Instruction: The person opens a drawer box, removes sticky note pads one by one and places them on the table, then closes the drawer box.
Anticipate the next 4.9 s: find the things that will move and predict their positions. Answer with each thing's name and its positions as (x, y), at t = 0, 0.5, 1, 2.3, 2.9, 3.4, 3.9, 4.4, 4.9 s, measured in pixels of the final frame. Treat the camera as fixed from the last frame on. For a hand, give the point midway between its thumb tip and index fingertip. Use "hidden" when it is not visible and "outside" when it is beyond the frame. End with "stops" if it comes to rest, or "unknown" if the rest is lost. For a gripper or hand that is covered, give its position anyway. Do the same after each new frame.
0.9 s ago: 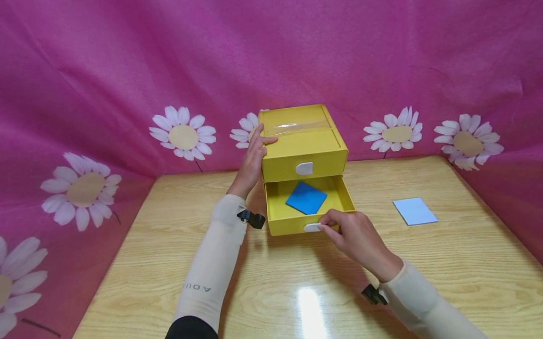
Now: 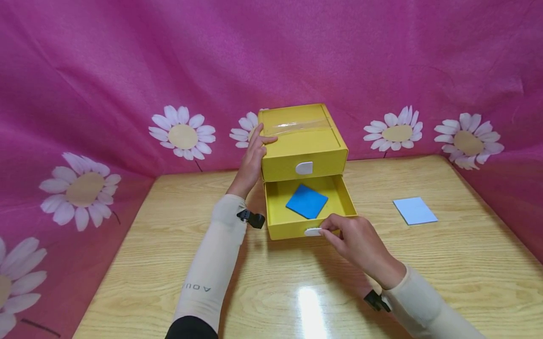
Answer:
right hand: (322, 231) (323, 233) (324, 236) (323, 239) (325, 239) (327, 236) (325, 228) (321, 219) (317, 212)

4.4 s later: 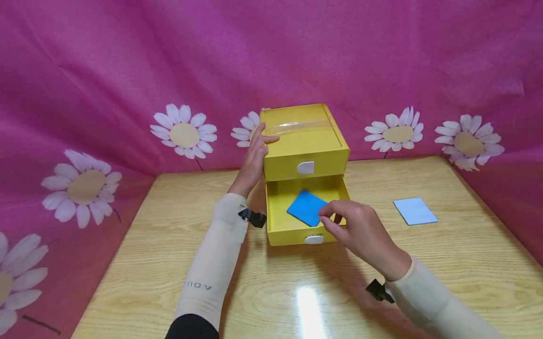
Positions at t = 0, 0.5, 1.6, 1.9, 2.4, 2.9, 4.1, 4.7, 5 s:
right hand: (322, 219) (318, 212) (308, 208) stops

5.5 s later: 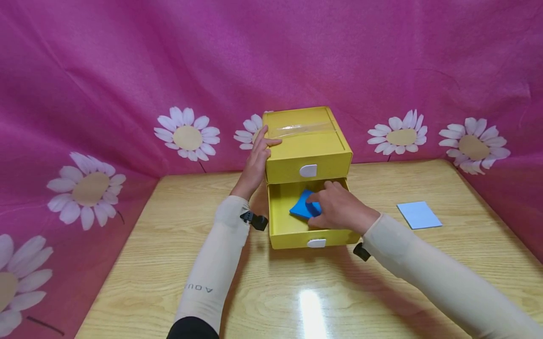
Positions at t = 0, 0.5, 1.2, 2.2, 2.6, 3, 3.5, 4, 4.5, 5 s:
bright blue sticky note pad: (309, 206) (309, 204) (313, 202) (321, 200) (325, 199) (329, 197) (335, 197) (344, 196) (354, 194) (363, 192)
right hand: (310, 211) (311, 211) (316, 211) (325, 209) (329, 209) (333, 205) (340, 198) (348, 198) (358, 195) (366, 195)

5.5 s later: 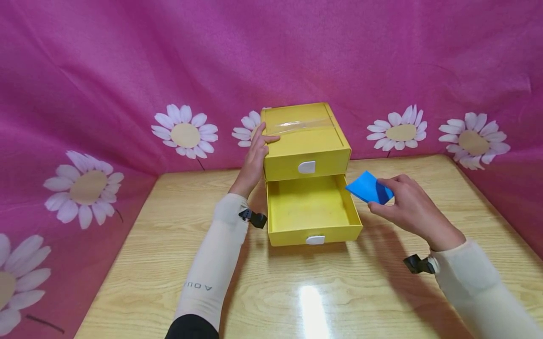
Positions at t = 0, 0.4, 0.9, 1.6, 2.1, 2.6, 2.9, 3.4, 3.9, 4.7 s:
bright blue sticky note pad: (369, 189) (373, 190) (377, 194) (379, 200) (380, 202) (382, 205) (384, 207) (386, 210) (385, 212) (386, 215)
right hand: (371, 193) (375, 193) (378, 197) (380, 202) (381, 204) (382, 206) (384, 208) (384, 212) (387, 214) (384, 217)

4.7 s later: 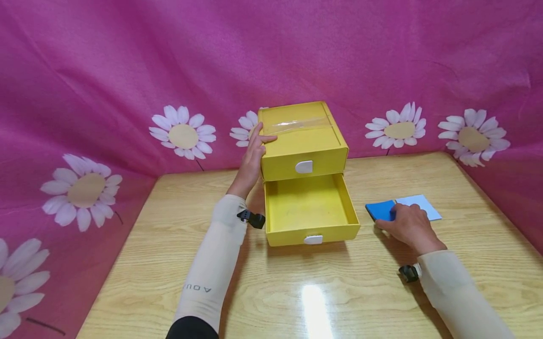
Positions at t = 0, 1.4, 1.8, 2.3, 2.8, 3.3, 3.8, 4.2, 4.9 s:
right hand: (383, 215) (383, 219) (383, 217) (379, 209) (373, 206) (365, 208) (357, 216) (345, 228) (328, 239)

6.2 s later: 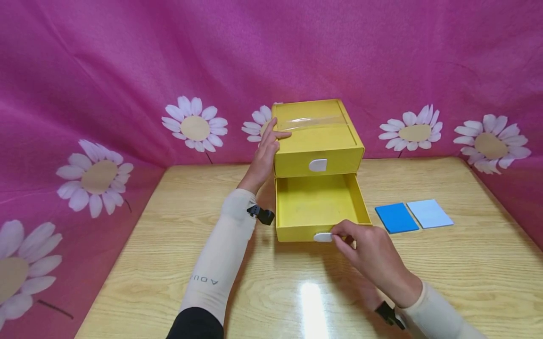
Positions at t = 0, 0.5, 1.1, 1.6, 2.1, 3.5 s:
yellow drawer with white pull tab: (322, 216) (321, 211) (320, 204) (319, 199) (318, 194) (315, 187)
right hand: (334, 235) (333, 228) (331, 219) (329, 212) (328, 204) (324, 188)

